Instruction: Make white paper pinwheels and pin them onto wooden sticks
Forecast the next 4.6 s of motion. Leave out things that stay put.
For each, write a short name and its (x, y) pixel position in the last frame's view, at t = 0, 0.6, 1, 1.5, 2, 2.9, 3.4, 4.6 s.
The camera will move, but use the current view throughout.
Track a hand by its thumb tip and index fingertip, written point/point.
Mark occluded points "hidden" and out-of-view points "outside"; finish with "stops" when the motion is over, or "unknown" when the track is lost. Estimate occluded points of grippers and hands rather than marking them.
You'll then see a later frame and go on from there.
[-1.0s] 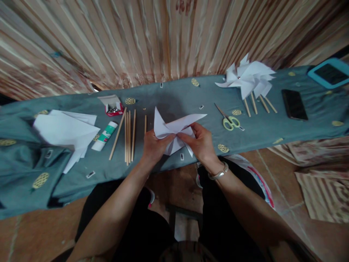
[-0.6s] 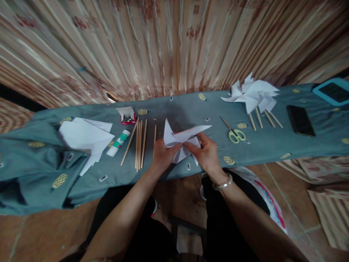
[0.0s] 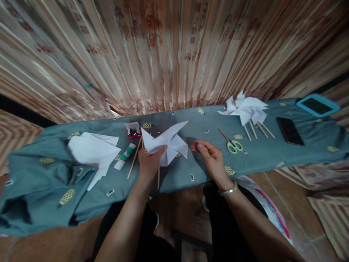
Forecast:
white paper pinwheel: (166, 144) (107, 135) (103, 136) (115, 134) (135, 133) (167, 134) (170, 135) (185, 141)
metal thumbtack: (159, 132) (159, 132) (158, 134) hidden hidden hidden hidden (188, 145)
left hand: (167, 146)/(163, 142) (113, 135)/(103, 137) (107, 137)/(98, 134) (117, 136)/(111, 135) (138, 133)/(131, 133) (170, 135)/(164, 135) (171, 135)/(165, 132) (185, 143)/(183, 140)
right hand: (198, 144)/(194, 143) (169, 144)/(164, 143) (157, 135)/(159, 136) (166, 133)/(164, 135) (186, 148)/(183, 150) (189, 151)/(186, 154) (199, 145)/(197, 142) (191, 145)/(188, 146)

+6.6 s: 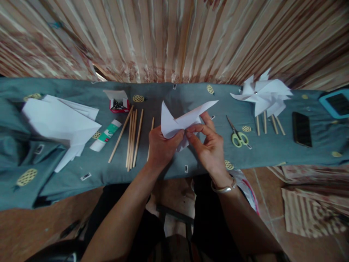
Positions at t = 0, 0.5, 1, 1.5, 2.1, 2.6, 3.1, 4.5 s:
right hand: (188, 133)/(187, 134) (187, 133)/(187, 134) (187, 133)/(188, 133) (188, 132)/(192, 130) (189, 134)/(203, 111) (190, 135)/(203, 113) (190, 134)/(202, 113) (190, 136)/(197, 118)

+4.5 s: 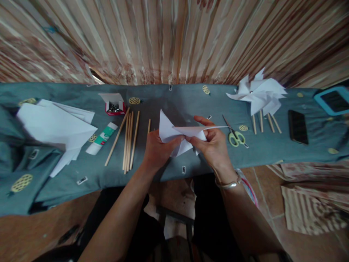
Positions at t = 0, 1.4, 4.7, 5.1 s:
white paper pinwheel: (183, 135) (183, 139) (213, 164) (208, 162)
wooden stick: (148, 138) (148, 138) (187, 154) (185, 155)
left hand: (183, 137)/(181, 135) (186, 143)/(183, 139) (183, 160)/(187, 157) (179, 161)/(184, 158)
right hand: (185, 137)/(193, 119) (184, 138)/(190, 127) (207, 161)/(214, 138) (205, 161)/(209, 137)

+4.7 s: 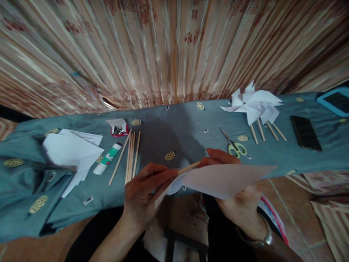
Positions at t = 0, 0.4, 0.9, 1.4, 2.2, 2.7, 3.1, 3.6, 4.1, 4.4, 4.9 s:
white paper pinwheel: (204, 180) (200, 179) (188, 171) (184, 168) (181, 160) (184, 163) (184, 163) (184, 162) (183, 162) (183, 162) (180, 154)
wooden stick: (180, 172) (179, 173) (162, 186) (163, 184) (164, 202) (174, 188) (174, 187) (173, 185) (171, 184) (171, 184) (168, 180)
left hand: (174, 179)/(179, 175) (171, 179)/(178, 176) (173, 176)/(181, 177) (173, 176)/(181, 174) (181, 182)/(179, 178) (179, 187)/(182, 193) (178, 187)/(182, 192) (177, 186)/(178, 198) (173, 184)/(172, 201) (174, 185)/(171, 202) (172, 178)/(175, 183)
right hand: (201, 177)/(204, 154) (200, 177)/(200, 154) (197, 170)/(197, 152) (190, 165)/(189, 161) (184, 160)/(183, 157) (186, 163)/(184, 158) (185, 163)/(184, 157) (185, 162)/(184, 157) (184, 162)/(183, 158) (183, 162)/(183, 159) (186, 151)/(184, 146)

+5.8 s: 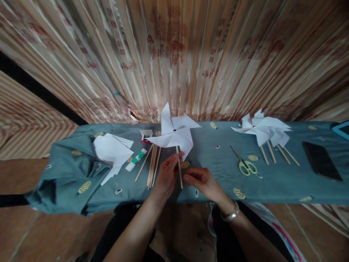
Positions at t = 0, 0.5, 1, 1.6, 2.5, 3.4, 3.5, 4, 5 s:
white paper pinwheel: (174, 130) (179, 132) (182, 128) (193, 134) (193, 134) (194, 135) stops
wooden stick: (179, 163) (181, 164) (185, 160) (191, 165) stops
metal thumbtack: (174, 130) (179, 132) (182, 128) (193, 134) stops
left hand: (181, 155)/(183, 155) (183, 156)/(185, 157) (188, 162)/(185, 160) (194, 169)/(191, 165) stops
right hand: (182, 177)/(184, 183) (178, 182)/(181, 186) (183, 178)/(185, 182) (204, 155)/(203, 151) (217, 148)/(214, 155) (212, 151)/(211, 151) (211, 152)/(210, 152) (211, 153)/(208, 153) (222, 150)/(221, 153)

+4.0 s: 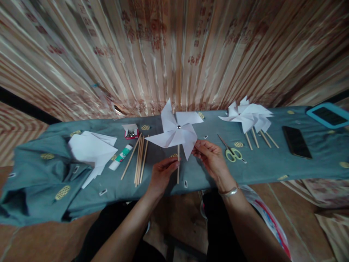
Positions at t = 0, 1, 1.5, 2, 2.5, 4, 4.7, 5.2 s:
right hand: (195, 144)/(194, 145) (206, 140)/(207, 143) (206, 138)/(208, 136) (196, 146)/(197, 147) (187, 152)/(189, 156) (202, 140)/(204, 136) (191, 149)/(193, 148) (186, 152)/(187, 155)

